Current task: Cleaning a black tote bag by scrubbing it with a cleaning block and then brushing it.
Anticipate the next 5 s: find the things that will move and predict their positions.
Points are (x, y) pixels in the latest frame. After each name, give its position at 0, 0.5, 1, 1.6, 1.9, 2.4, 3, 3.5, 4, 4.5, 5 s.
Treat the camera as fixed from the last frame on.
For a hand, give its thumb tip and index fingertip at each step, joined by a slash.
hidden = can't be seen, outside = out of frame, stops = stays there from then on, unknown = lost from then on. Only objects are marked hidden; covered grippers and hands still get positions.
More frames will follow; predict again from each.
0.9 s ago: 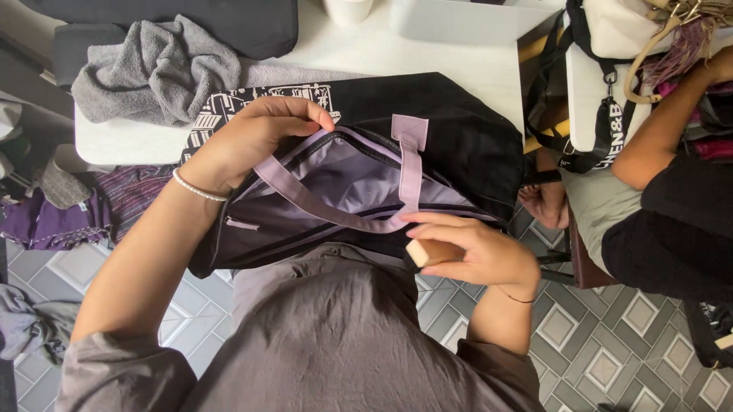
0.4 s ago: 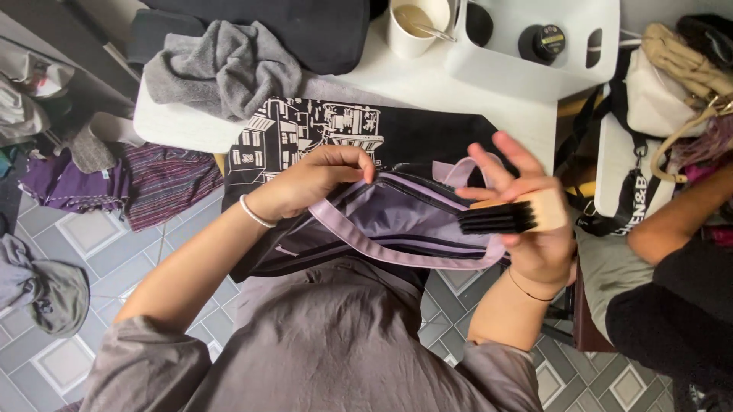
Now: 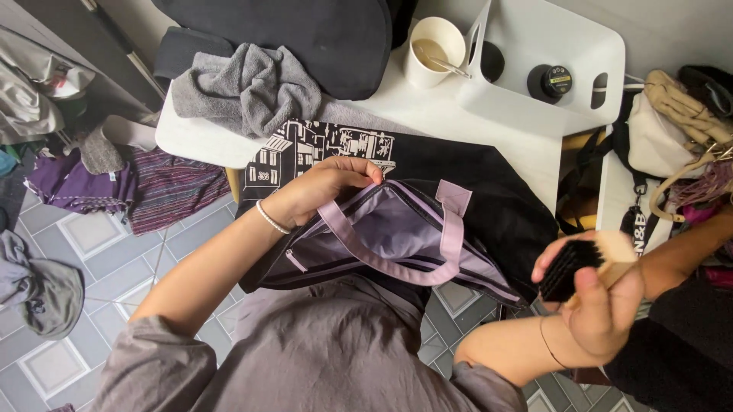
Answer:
black tote bag with lilac handles: (389, 215) (394, 207) (389, 204) (397, 201) stops
wooden brush with black bristles: (586, 265) (468, 255) (482, 147) (556, 110) (597, 103) (473, 78) (433, 203) (443, 199) (436, 191) (384, 197) (361, 189)
left hand: (370, 183)/(378, 186) (367, 174)/(373, 171) (313, 259)/(366, 231) (383, 248)/(348, 243) (327, 162)/(321, 174) (380, 247)/(364, 188) (376, 225)/(388, 203) (378, 228)/(399, 198) (353, 224)/(376, 175) (312, 222)/(322, 215) (310, 196)/(332, 196)
right hand: (585, 270)/(577, 247) (455, 266)/(453, 244) (473, 147)/(476, 120) (573, 108)/(540, 94) (629, 106)/(598, 73) (462, 65)/(470, 63) (417, 208)/(435, 185) (429, 200)/(439, 175) (425, 192)/(445, 168) (373, 202)/(378, 179) (355, 195)/(354, 170)

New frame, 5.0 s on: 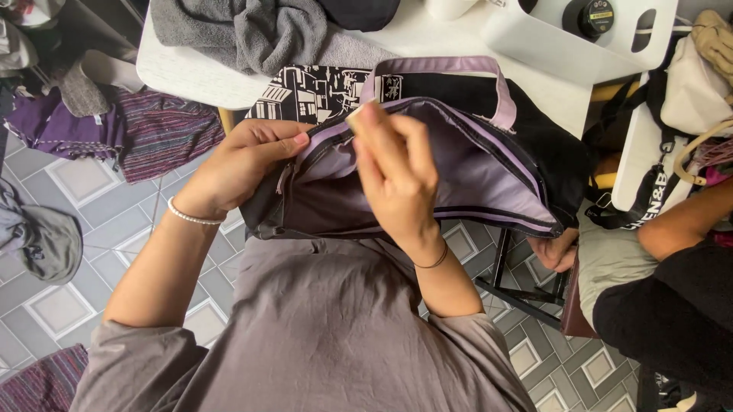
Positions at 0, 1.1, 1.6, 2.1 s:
black tote bag with lilac handles: (412, 154) (418, 155) (423, 153) (428, 153)
wooden brush with black bristles: (371, 132) (463, 162) (477, 182) (531, 156)
left hand: (312, 140)/(336, 141) (394, 180)/(402, 150) (379, 166)/(410, 147) (434, 176)/(439, 169)
right hand: (363, 140)/(365, 108) (452, 158)/(481, 134) (463, 176)/(494, 160) (513, 154)/(559, 148)

